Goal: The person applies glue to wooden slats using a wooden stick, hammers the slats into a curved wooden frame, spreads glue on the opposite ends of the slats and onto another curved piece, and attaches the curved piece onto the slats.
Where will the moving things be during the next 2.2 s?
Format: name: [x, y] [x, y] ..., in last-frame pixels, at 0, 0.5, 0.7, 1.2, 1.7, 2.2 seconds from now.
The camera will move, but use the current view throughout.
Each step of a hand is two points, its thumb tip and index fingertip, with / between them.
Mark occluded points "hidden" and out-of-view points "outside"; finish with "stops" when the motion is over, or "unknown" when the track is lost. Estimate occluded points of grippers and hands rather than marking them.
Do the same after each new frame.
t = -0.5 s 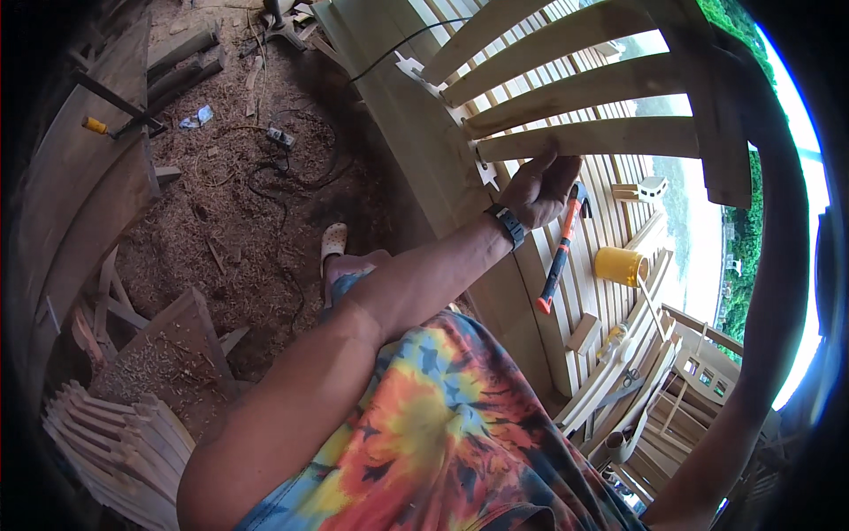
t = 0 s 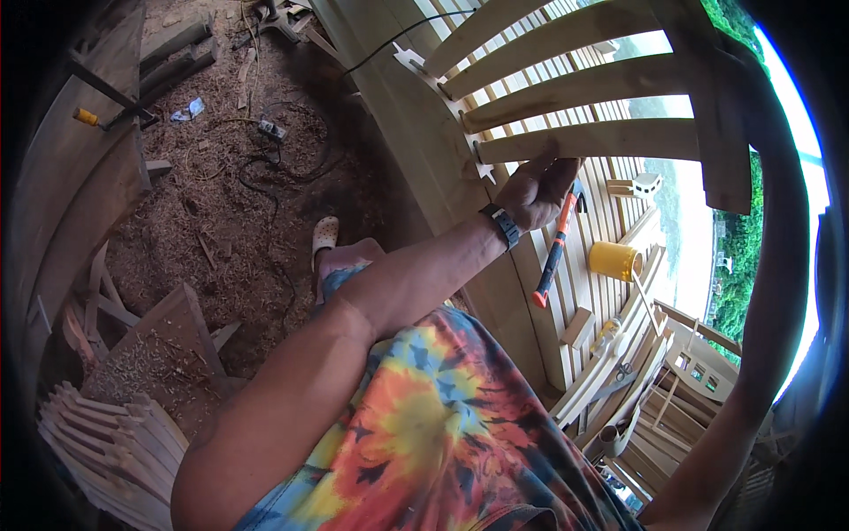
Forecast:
curved wooden frame with slats: [624, 81] [625, 88] [623, 91] [640, 95] [637, 99] [632, 93]
left hand: [549, 138]/[564, 136] [545, 142]/[564, 137] [542, 143]/[560, 141] [515, 102]/[501, 86] [525, 124]/[525, 91] [520, 120]/[519, 92]
right hand: [693, 41]/[683, 29] [703, 53]/[694, 41] [706, 59]/[695, 40] [701, 62]/[695, 49] [704, 73]/[693, 56] [698, 69]/[690, 57]

